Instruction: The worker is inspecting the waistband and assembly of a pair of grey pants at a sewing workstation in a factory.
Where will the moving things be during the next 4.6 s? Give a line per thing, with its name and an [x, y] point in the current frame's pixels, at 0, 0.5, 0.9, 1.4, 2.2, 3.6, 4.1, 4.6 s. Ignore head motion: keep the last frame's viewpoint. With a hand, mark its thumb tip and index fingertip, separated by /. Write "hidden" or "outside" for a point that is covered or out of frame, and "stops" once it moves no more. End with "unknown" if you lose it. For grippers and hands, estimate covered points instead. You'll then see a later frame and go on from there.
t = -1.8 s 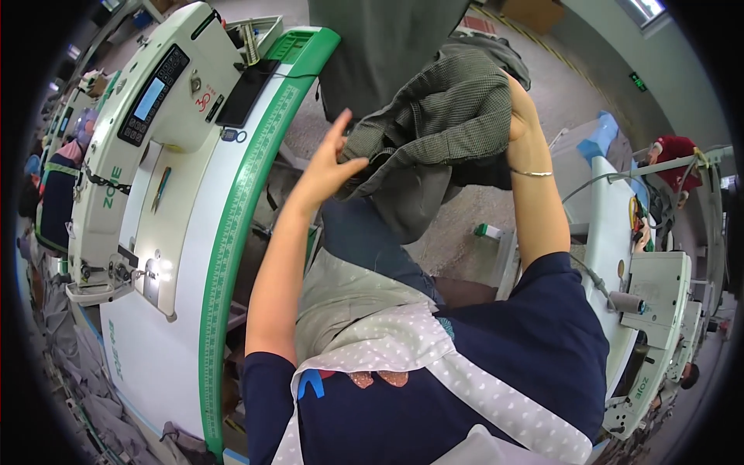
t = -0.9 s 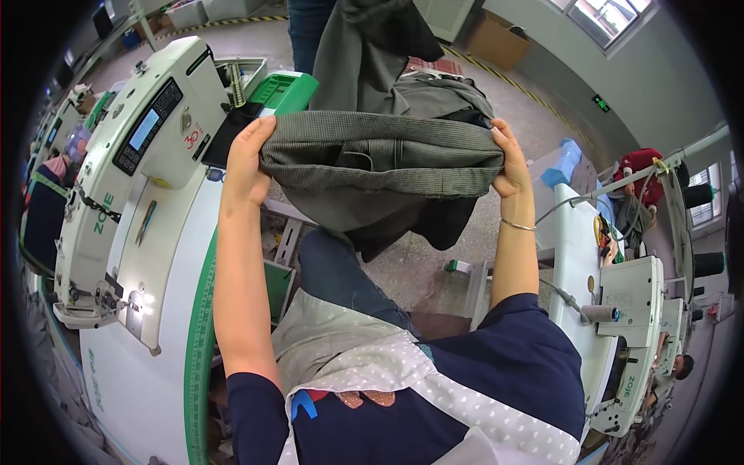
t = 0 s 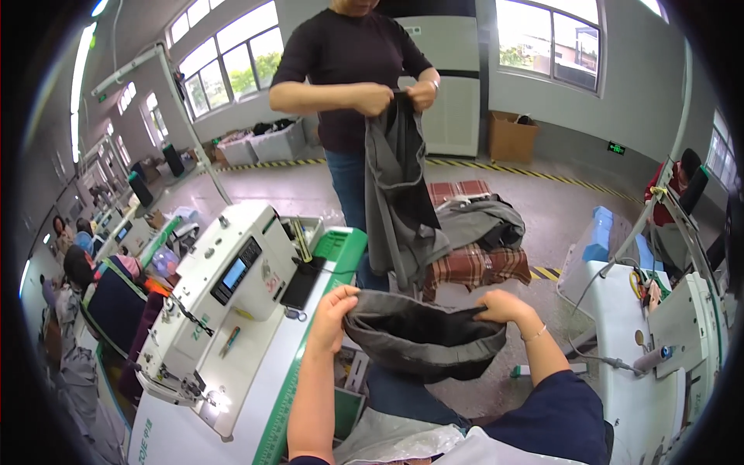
grey pants with checked waistband: [423, 335] [417, 340] [414, 356] [418, 355] [419, 349] [416, 342] [422, 321] [435, 332]
left hand: [354, 299]/[360, 295] [349, 309]/[355, 305] [347, 330]/[351, 326] [351, 335]/[355, 329] [353, 346]/[354, 338] [304, 340]/[312, 330] [349, 312]/[347, 295] [418, 361]/[399, 357]
right hand: [475, 321]/[480, 312] [470, 328]/[474, 320] [467, 353]/[469, 344] [473, 351]/[472, 340] [487, 321]/[480, 318] [498, 290]/[497, 286] [488, 258]/[476, 262] [463, 303]/[460, 291]

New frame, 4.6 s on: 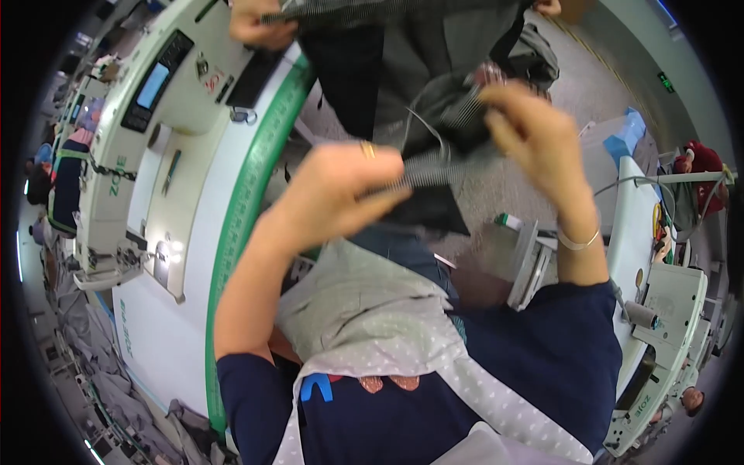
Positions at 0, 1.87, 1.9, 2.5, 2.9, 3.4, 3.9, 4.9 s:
grey pants with checked waistband: [436, 157] [328, 279] [328, 286] [305, 298] [303, 292] [313, 287] [310, 284] [357, 195]
left hand: [401, 199]/[372, 189] [211, 360]/[180, 363] [210, 357]/[180, 361] [205, 334]/[182, 348] [208, 326]/[187, 340] [208, 320]/[188, 334] [204, 316]/[186, 328] [212, 229]/[198, 232]
right hand: [486, 125]/[486, 105] [479, 225]/[491, 189] [466, 237]/[480, 199] [426, 270]/[442, 231] [427, 260]/[440, 222] [422, 259]/[433, 225] [413, 257]/[428, 222] [506, 107]/[520, 94]

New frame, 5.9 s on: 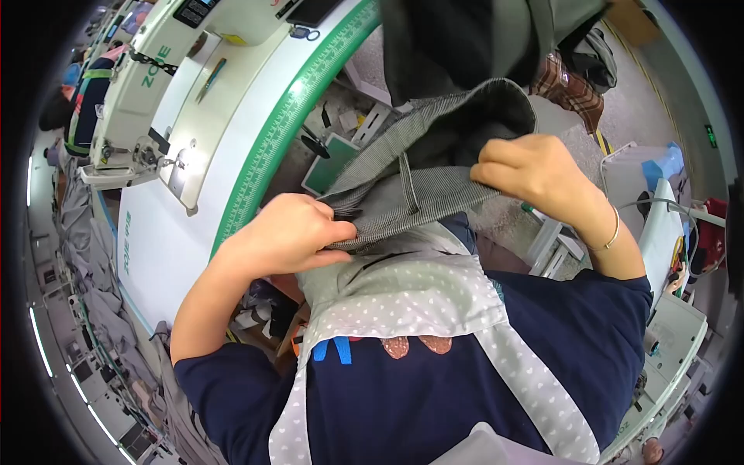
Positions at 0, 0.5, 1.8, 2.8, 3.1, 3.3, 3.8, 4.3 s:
grey pants with checked waistband: [424, 169] [390, 145] [415, 133] [462, 126] [407, 148] [396, 143] [411, 147] [490, 143]
left hand: [344, 257]/[335, 237] [254, 204]/[252, 203] [355, 110]/[345, 115] [466, 129]/[451, 116] [337, 116]/[309, 118] [259, 153]/[244, 153] [314, 241]/[295, 221] [461, 152]/[444, 81]
right hand: [495, 188]/[490, 175] [532, 117]/[529, 113] [556, 120]/[550, 108] [548, 101]/[551, 84] [536, 162]/[550, 125] [550, 119]/[571, 96] [567, 107]/[576, 90] [548, 112]/[546, 102]

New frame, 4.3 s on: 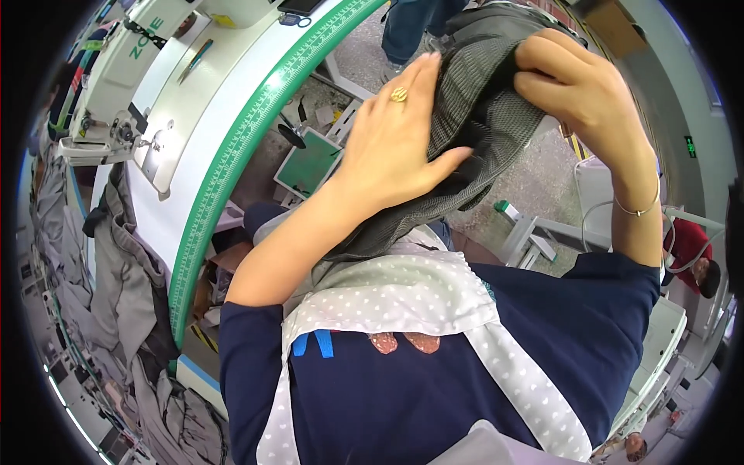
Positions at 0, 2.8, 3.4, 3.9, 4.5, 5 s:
grey pants with checked waistband: [471, 134] [167, 413] stops
grey pants with checked waistband: [128, 267] [128, 267] [128, 267] [128, 267] [128, 267] [120, 287]
left hand: [445, 138]/[433, 67] [225, 380]/[224, 374] [297, 228]/[300, 223] [265, 258]/[270, 258] [252, 317]/[264, 316] [160, 253]/[132, 249]
right hand: [536, 97]/[536, 87] [424, 185]/[435, 181] [443, 250]/[448, 240] [423, 220]/[426, 222] [299, 185]/[313, 181] [189, 183]/[197, 178]

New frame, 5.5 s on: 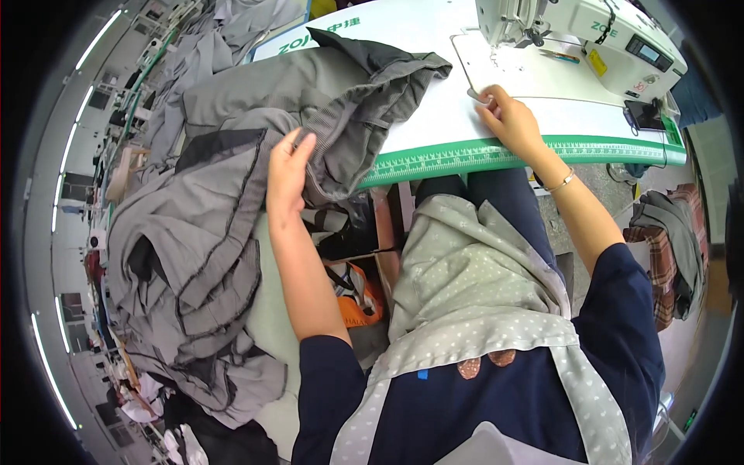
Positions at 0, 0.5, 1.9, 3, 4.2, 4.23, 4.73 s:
grey pants with checked waistband: [320, 110] [320, 103] [383, 110] [366, 105] [467, 70] [472, 72] [480, 74]
left hand: [312, 136]/[320, 128] [381, 115]/[397, 73] [396, 13]/[397, 9] [254, 3]/[268, 7] outside outside outside
right hand: [478, 109]/[484, 103] [396, 180]/[376, 161] [459, 185]/[455, 182] [484, 106]/[473, 99] [585, 77]/[580, 78] [586, 77]/[580, 78] [605, 88]/[601, 85]

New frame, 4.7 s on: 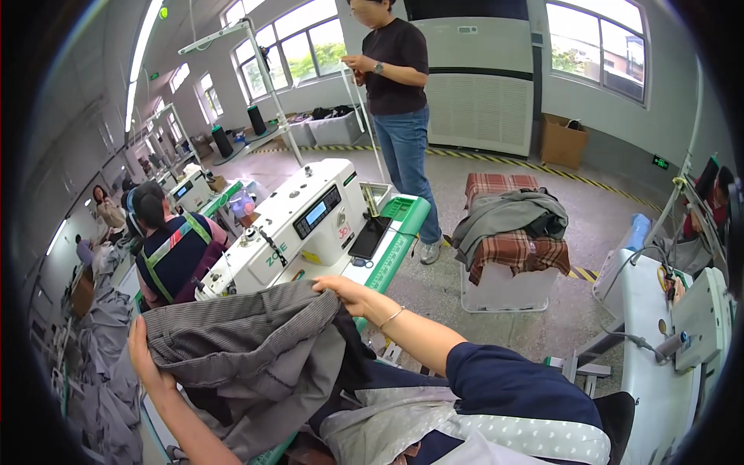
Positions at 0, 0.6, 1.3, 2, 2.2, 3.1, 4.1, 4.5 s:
grey pants with checked waistband: [256, 360] [282, 345] [271, 359] [275, 364] [272, 360] [280, 351] [291, 352] [292, 348]
left hand: [138, 316]/[147, 313] [183, 311]/[198, 308] [158, 331]/[174, 323] [178, 317]/[195, 311] [175, 316]/[187, 316] [183, 326]/[192, 324] [202, 321]/[203, 335] [200, 315]/[205, 325]
right hand: [314, 285]/[312, 285] [342, 269]/[336, 273] [324, 290]/[318, 291] [334, 297]/[329, 299] [325, 298]/[324, 301] [337, 264]/[330, 269] [338, 275]/[337, 280] [342, 271]/[339, 273]

